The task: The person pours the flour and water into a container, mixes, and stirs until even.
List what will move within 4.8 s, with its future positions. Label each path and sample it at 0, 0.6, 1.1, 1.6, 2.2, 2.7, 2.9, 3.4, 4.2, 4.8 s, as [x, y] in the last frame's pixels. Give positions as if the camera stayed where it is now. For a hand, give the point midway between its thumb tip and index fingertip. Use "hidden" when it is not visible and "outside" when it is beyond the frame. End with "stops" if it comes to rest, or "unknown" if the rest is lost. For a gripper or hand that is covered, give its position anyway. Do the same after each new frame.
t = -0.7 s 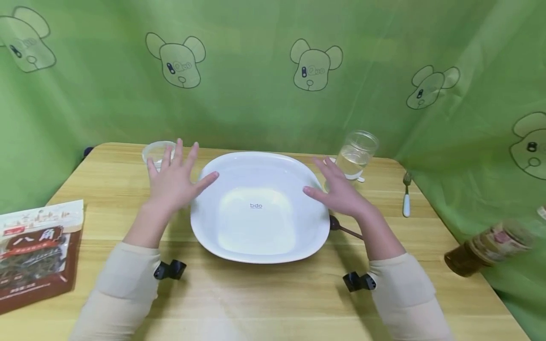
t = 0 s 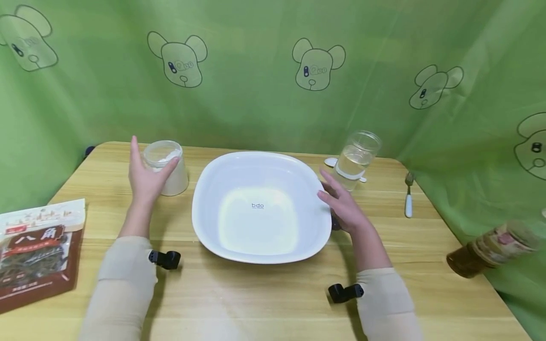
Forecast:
clear plastic jar of flour: [167, 168] [167, 168] [168, 167] [169, 167] [170, 164] [175, 156] [179, 153] [197, 149] [217, 149] [229, 158]
left hand: [171, 147] [177, 162] [180, 163] [180, 162] [183, 160] [191, 153] [196, 151] [212, 151] [230, 149] [244, 158]
right hand: [332, 181] [327, 188] [331, 191] stops

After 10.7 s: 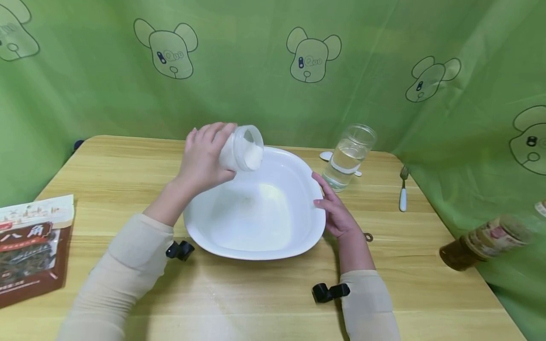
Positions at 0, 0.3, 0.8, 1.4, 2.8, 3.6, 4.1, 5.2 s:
clear plastic jar of flour: [235, 149] [232, 138] [209, 133] [181, 134] [157, 155] stops
left hand: [249, 149] [245, 141] [221, 127] [195, 123] [170, 149] [171, 153] [170, 154] [174, 155]

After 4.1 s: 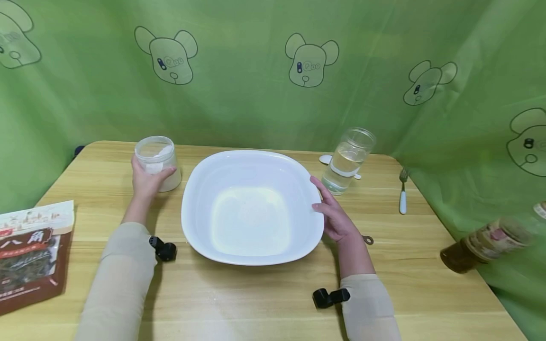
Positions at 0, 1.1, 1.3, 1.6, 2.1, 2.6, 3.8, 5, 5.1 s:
left hand: [170, 158] [174, 159] [191, 171] [209, 184] [209, 186] stops
right hand: [324, 191] [324, 190] [325, 190] [325, 190] [326, 191] [359, 172] [363, 154] stops

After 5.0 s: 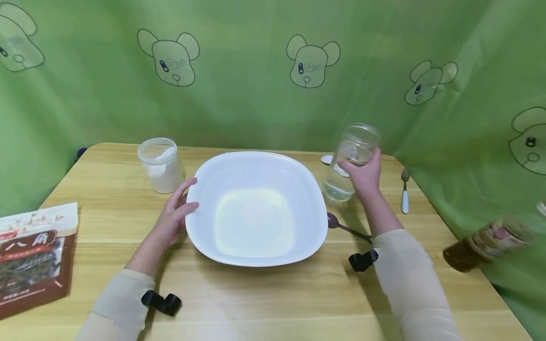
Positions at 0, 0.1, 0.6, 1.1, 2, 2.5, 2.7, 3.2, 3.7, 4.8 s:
tall glass water jar: [352, 162] [351, 162] [346, 170] [345, 175] [340, 180] [336, 180] [333, 179] [327, 177] stops
right hand: [366, 152] [363, 153] [355, 161] [352, 167] [345, 172] [341, 172] [337, 171] [331, 170] stops

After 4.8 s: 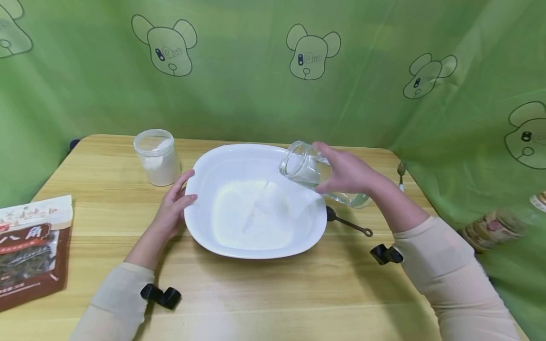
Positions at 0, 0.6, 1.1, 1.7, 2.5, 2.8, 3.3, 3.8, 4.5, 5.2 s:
tall glass water jar: [325, 174] [324, 173] [325, 174] [326, 174] [326, 175] [326, 175] [326, 175] [330, 172] [353, 159] [359, 159]
right hand: [327, 166] [327, 167] [328, 167] [328, 167] [328, 168] [328, 168] [328, 168] [332, 165] [362, 147] [374, 147]

